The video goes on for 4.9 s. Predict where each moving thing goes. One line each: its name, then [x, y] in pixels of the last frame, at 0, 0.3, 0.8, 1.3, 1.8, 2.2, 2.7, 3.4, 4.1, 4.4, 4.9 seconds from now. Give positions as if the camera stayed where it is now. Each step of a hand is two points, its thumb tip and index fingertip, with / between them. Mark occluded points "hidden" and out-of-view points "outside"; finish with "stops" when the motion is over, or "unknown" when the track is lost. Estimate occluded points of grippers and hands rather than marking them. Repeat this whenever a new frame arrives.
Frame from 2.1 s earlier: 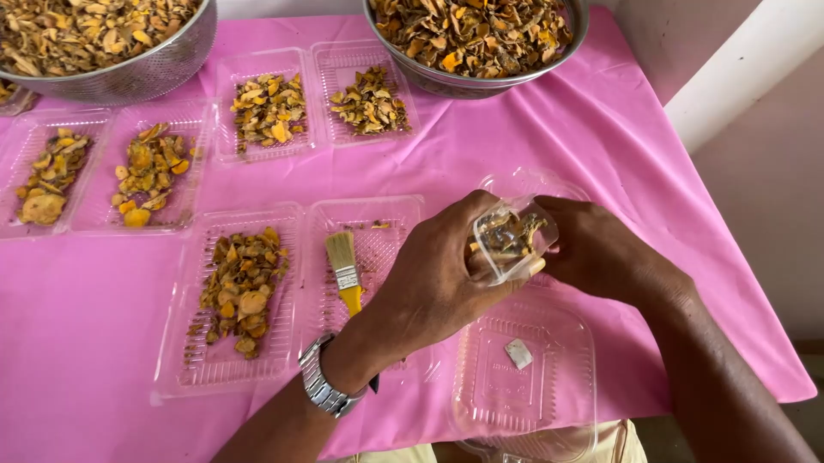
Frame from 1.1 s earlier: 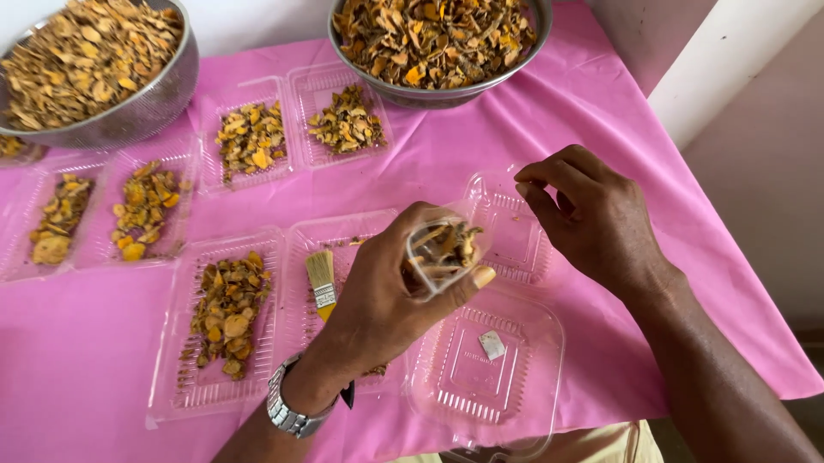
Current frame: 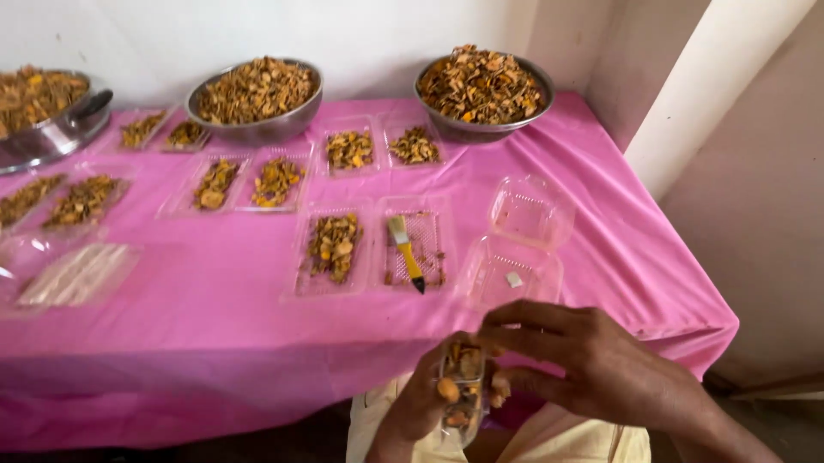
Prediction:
small clear zip bag of dried turmeric: [462, 390] [470, 416] [474, 423] [483, 386] [488, 396] [495, 400] [484, 385] [486, 390] [473, 376] [475, 375] [485, 377]
left hand: [456, 389]/[501, 357] [463, 419]/[515, 397] [488, 427]/[500, 415] [516, 415]/[514, 365] [511, 427]/[514, 384] [520, 429]/[520, 389] [514, 400]/[520, 366] [484, 381]/[507, 362] [498, 378]/[502, 362] [490, 373]/[498, 358] [488, 372]/[494, 354]
right hand: [500, 379]/[476, 339] [491, 414]/[472, 393] [480, 447]/[484, 441] [506, 398]/[496, 380] [516, 409]/[493, 387] [508, 427]/[501, 418] [517, 399]/[491, 375] [530, 387]/[507, 366] [506, 375]/[498, 363] [508, 377]/[495, 360] [494, 386]/[492, 356]

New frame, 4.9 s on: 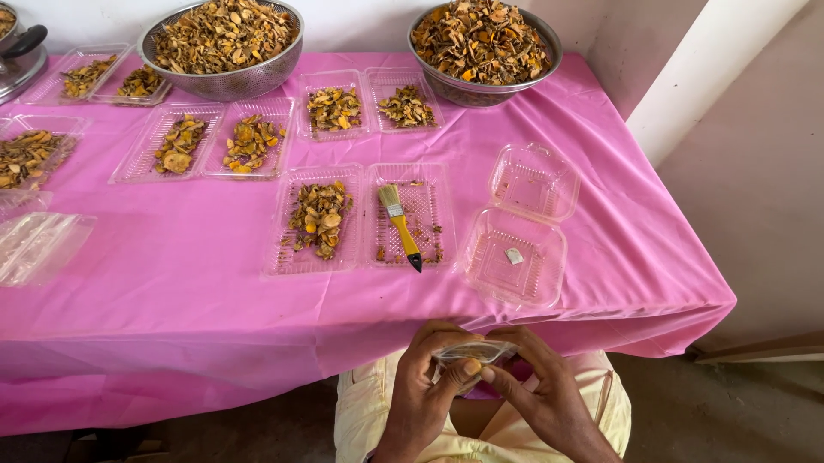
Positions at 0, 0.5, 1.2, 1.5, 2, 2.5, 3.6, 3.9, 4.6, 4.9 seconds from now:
small clear zip bag of dried turmeric: [471, 364] [475, 380] [476, 383] [477, 387] [536, 362] [531, 355] [545, 385] [534, 378] [496, 337] [497, 342]
left hand: [474, 361]/[480, 340] [484, 361]/[489, 354] [472, 351]/[474, 346] [474, 354]/[473, 362] [490, 379]/[494, 375] [488, 369]/[490, 365] [497, 379]/[492, 380] [480, 369]/[479, 366] [450, 346]/[464, 354] [446, 351]/[465, 349]
right hand: [481, 372]/[479, 340] [491, 370]/[494, 369] [498, 361]/[494, 354] [504, 368]/[490, 360] [581, 333]/[563, 349] [582, 338]/[564, 338] [580, 341]/[583, 357] [571, 333]/[578, 354] [558, 338]/[554, 353] [562, 341]/[564, 357]

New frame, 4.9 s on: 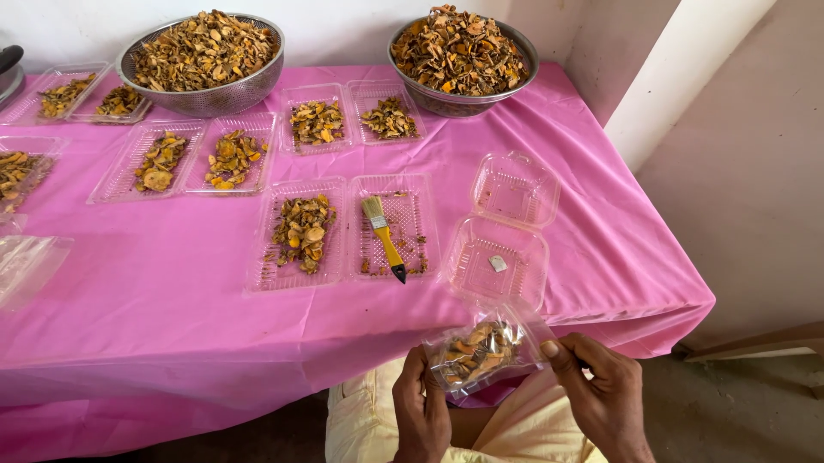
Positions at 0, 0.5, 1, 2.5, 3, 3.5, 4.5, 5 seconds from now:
small clear zip bag of dried turmeric: [482, 351] [483, 356] [496, 362] [583, 83] [553, 85] stops
clear square clamshell box with a white sachet: [507, 225] [507, 225] [507, 225] [507, 225] [507, 225] [507, 225] [502, 222] [495, 212]
left hand: [433, 361]/[452, 358] [433, 364]/[445, 367] [449, 371]/[458, 367] [390, 399]/[403, 393] unknown
right hand: [546, 347]/[549, 363] [543, 353]/[548, 343] [548, 321]/[536, 336] [573, 109]/[582, 108] [555, 117]/[561, 119] [585, 146]/[589, 139] [533, 197]/[542, 178] [537, 184]/[545, 164]

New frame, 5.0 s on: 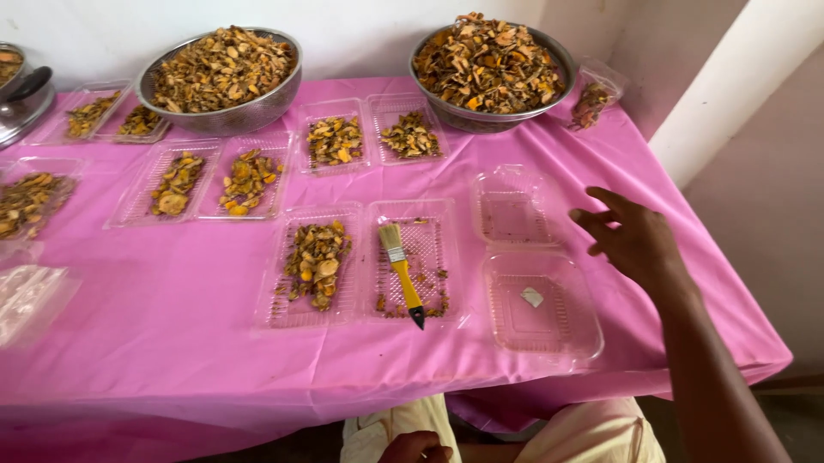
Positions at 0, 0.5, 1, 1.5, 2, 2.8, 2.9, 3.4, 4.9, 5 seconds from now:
clear hinged tray with turmeric slices: [362, 264] [362, 264] [362, 264] [362, 264] [362, 264] [362, 264] [362, 264] [351, 289] [364, 294] [360, 295]
yellow-handled paintbrush: [402, 271] [402, 271] [402, 271] [402, 271] [402, 271] [402, 271] [402, 271] [387, 314] [329, 322] [325, 323]
left hand: [449, 451]/[430, 461] [374, 448]/[391, 437] [279, 312]/[258, 299] [258, 320]/[259, 308] [262, 319]/[263, 307] [266, 321]/[265, 307] [263, 321]/[264, 305] [222, 289]/[244, 261] [334, 223]/[340, 212] [311, 245]/[311, 236]
right hand: [576, 218]/[585, 193] [596, 302]/[603, 270] [606, 305]/[612, 283] [527, 391]/[524, 374] [390, 359]/[388, 357] [405, 290]/[423, 303] [416, 300]/[411, 291] [564, 343]/[561, 329] [626, 322]/[629, 303] [625, 322]/[628, 303]

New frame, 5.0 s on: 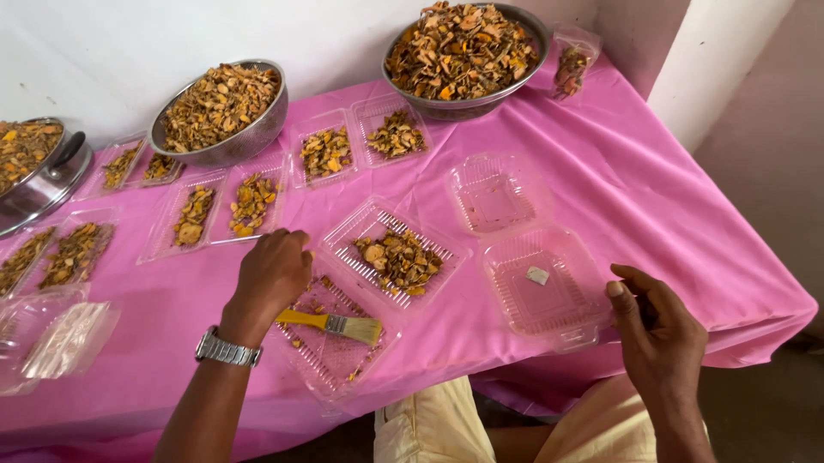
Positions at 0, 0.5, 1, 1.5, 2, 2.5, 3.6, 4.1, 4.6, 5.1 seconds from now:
clear hinged tray with turmeric slices: [357, 292] [365, 280] stops
yellow-handled paintbrush: [321, 322] [320, 292] [320, 286] [320, 286] [320, 286] [320, 286] [470, 126] [486, 139] [464, 155] [456, 170]
small round turmeric slice: hidden hidden hidden hidden hidden [305, 246] [384, 271] [392, 180] stops
left hand: [309, 251]/[310, 243] [316, 240]/[346, 224] [333, 237]/[352, 204] [396, 258]/[410, 238] [393, 264]/[410, 248] [321, 244]/[331, 235] [389, 283]/[405, 265] [399, 183]/[403, 184] [393, 187]/[407, 187] [393, 190]/[406, 181]
right hand: [614, 288]/[620, 268] [606, 286]/[608, 272] [608, 285]/[609, 270] [616, 287]/[618, 270] [622, 279]/[622, 257] [402, 284]/[393, 262] [467, 135]/[463, 126] [480, 150]/[476, 139] [454, 173]/[449, 156] [458, 187]/[448, 174]

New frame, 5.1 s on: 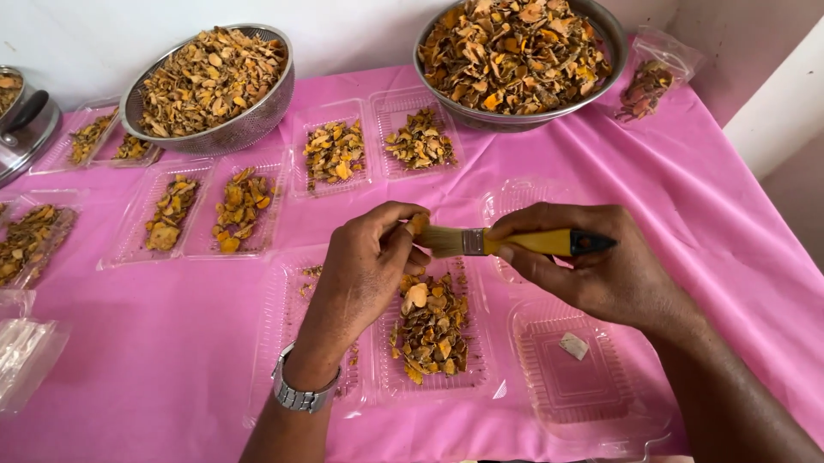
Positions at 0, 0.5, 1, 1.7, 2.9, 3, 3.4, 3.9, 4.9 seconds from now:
yellow-handled paintbrush: [515, 242] [636, 162] [671, 158] [577, 240] [567, 227] [604, 193] [674, 153] [587, 223] [571, 208]
small round turmeric slice: [418, 224] [483, 257] [593, 246] [593, 246] [593, 246] [593, 246] [593, 246] hidden hidden
pale round turmeric slice: [416, 296] hidden hidden [416, 279] [434, 260] [456, 253] [567, 266] stops
small turmeric slice: hidden hidden hidden hidden hidden hidden hidden [421, 303] [442, 268]
left hand: [415, 232]/[432, 221] [466, 257]/[474, 259] [456, 269]/[467, 256] [417, 289]/[418, 261] [440, 277]/[436, 249] [461, 270]/[462, 246] [492, 262]/[503, 230] [399, 305]/[413, 289] [447, 276]/[446, 262]
right hand: [508, 254]/[495, 233] [586, 162]/[579, 149] [599, 156]/[604, 137] [523, 244]/[512, 235] [522, 235]/[511, 229] [555, 198]/[544, 190] [605, 145]/[600, 130] [533, 233]/[525, 227] [535, 212]/[528, 206]

